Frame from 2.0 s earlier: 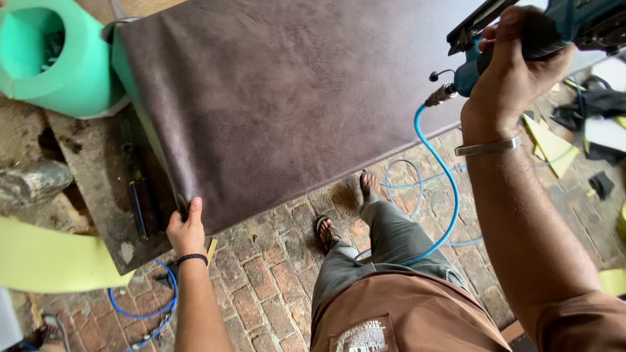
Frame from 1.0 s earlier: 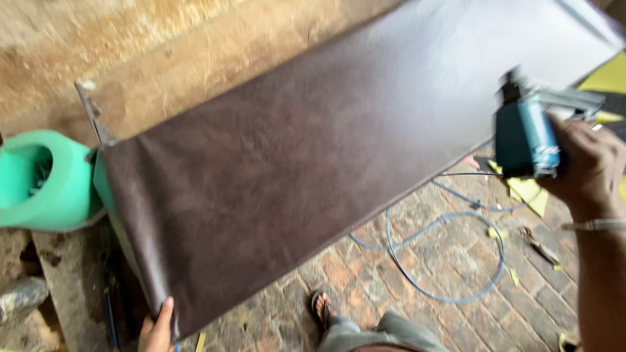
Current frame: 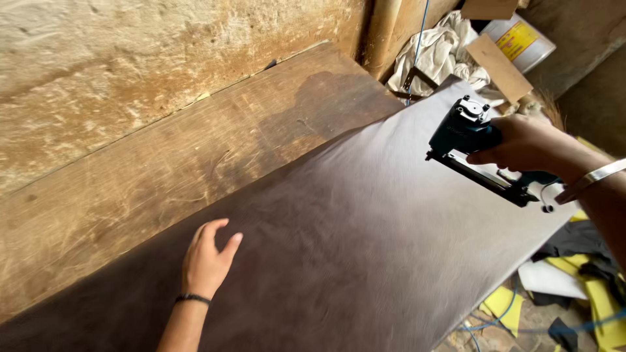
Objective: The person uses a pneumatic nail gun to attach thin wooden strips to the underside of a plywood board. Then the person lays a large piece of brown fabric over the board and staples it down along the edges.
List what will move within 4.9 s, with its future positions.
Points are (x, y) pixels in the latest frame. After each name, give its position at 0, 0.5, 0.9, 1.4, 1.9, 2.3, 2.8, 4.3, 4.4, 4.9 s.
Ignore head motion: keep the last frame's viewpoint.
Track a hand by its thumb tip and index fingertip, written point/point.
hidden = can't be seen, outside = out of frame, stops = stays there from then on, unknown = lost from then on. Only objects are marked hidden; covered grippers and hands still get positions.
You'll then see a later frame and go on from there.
blue pneumatic staple gun: (474, 147) (473, 77) (441, 79) (430, 85) (404, 94) (389, 98) (388, 104) (342, 120) (335, 126) (309, 137)
large brown leather-like fabric: (333, 259) (371, 202) (372, 192) (368, 201) (367, 207) (360, 211) (351, 216) (314, 237) (314, 237) (305, 250)
left hand: (242, 237)/(226, 222) (355, 133)/(338, 140) (367, 121)/(354, 135) (364, 132)/(355, 137) (354, 134)/(348, 137) (356, 129)/(344, 139) (325, 155)/(316, 160) (286, 171)/(280, 175) (287, 171)/(280, 176) (281, 173)/(276, 177)
right hand: (477, 161)/(492, 153) (467, 88)/(475, 84) (438, 87)/(444, 87) (426, 95)/(433, 92) (399, 103)/(403, 105) (388, 109)/(389, 112) (383, 113)/(388, 114) (337, 130)/(343, 131) (328, 133)/(334, 137) (305, 147)/(311, 146)

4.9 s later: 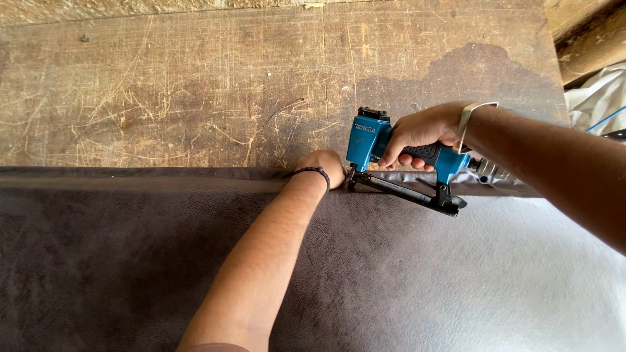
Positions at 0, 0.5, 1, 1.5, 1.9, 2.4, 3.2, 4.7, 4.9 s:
blue pneumatic staple gun: (396, 156) (382, 159) (337, 159) (322, 154) (311, 159) (271, 155) (196, 156) (81, 155) (72, 154)
large brown leather-like fabric: (313, 274) (284, 272) (267, 273) (262, 273) (254, 274) (254, 260) (158, 273) (113, 271) (105, 272)
left hand: (338, 172)/(330, 170) (266, 179)/(255, 178) (261, 173)/(258, 171) (276, 160)/(273, 161) (226, 181)/(218, 179) (220, 171)/(221, 169) (142, 176)/(136, 182) (85, 181)/(86, 177) (81, 173)/(83, 174)
right hand: (382, 167)/(392, 171) (366, 167)/(376, 173) (323, 165)/(335, 169) (307, 164)/(318, 168) (295, 166)/(306, 174) (256, 161)/(268, 168) (183, 163)/(193, 172) (69, 164)/(82, 167) (62, 162)/(72, 164)

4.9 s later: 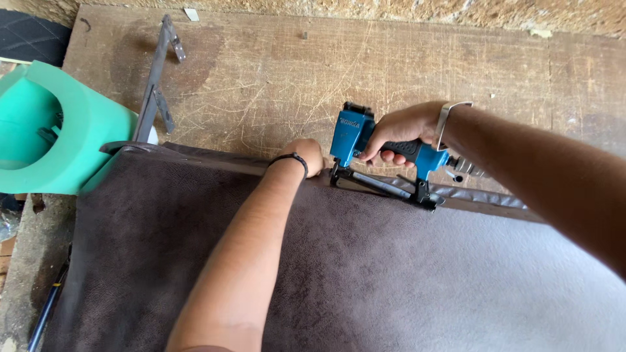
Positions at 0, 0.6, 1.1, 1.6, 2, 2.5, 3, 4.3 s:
blue pneumatic staple gun: (381, 154) (316, 152) (277, 141) (261, 146) (266, 145) (328, 218) (336, 311) outside
large brown leather-like fabric: (362, 274) (317, 260) (286, 249) (279, 247) (285, 252) (286, 302) (305, 340) outside
left hand: (329, 164)/(316, 162) (247, 171)/(243, 168) (229, 148)/(223, 154) (190, 166)/(186, 165) (200, 153)/(202, 151) (204, 170)/(204, 163) outside outside
right hand: (366, 160)/(376, 164) (296, 156)/(307, 159) (247, 145)/(261, 151) (230, 147)/(242, 151) (229, 147)/(240, 153) (304, 256)/(293, 215) outside/(301, 338) outside

